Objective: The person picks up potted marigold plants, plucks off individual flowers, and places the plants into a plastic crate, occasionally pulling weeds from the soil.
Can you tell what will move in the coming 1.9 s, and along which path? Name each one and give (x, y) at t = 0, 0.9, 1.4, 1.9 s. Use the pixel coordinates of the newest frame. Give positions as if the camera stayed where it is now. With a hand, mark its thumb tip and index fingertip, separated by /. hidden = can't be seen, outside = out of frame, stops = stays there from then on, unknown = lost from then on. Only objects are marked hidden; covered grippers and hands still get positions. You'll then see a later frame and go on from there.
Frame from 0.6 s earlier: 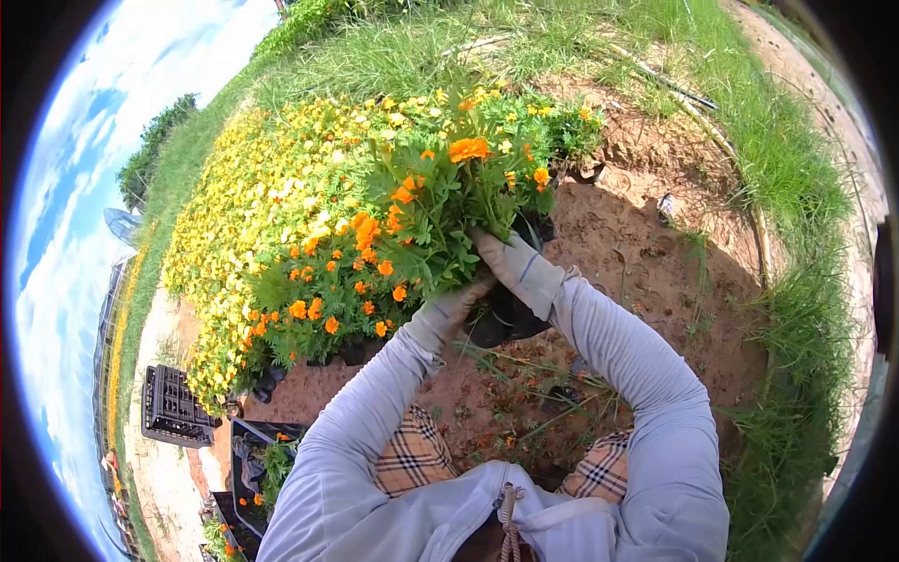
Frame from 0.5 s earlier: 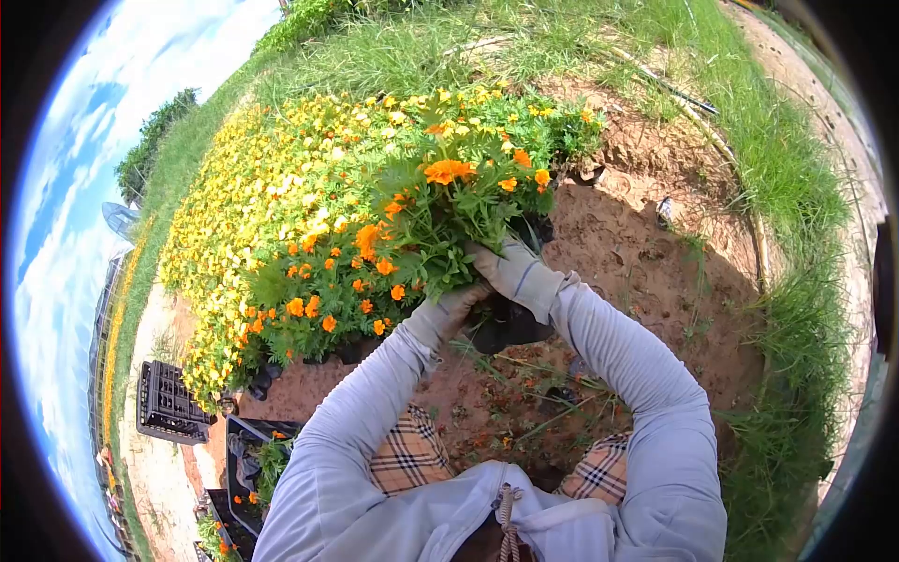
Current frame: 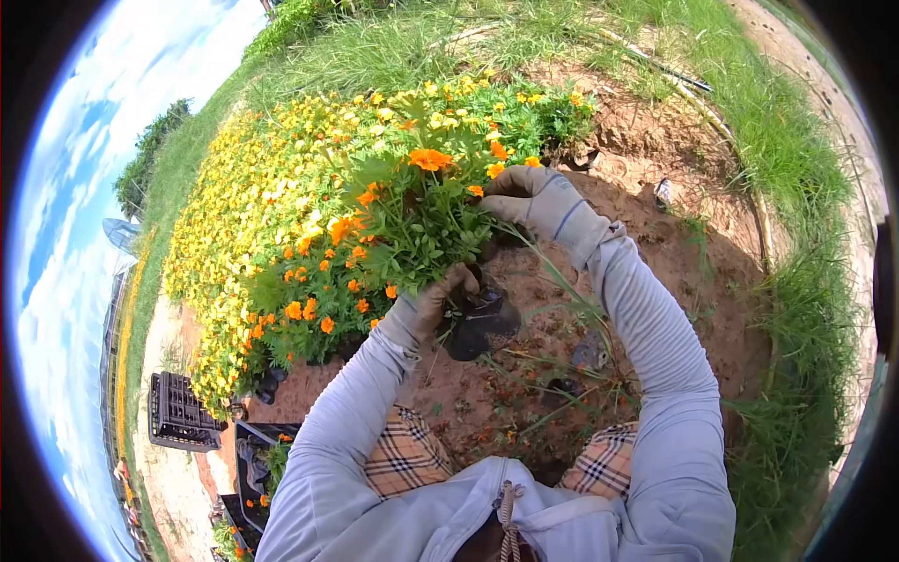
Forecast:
left hand: (460, 268)/(471, 268) (457, 263)/(460, 274) (456, 264)/(455, 273) (446, 262)/(441, 249)
right hand: (482, 211)/(484, 201) (454, 224)/(451, 191) (506, 170)/(501, 163) (454, 252)/(457, 240)

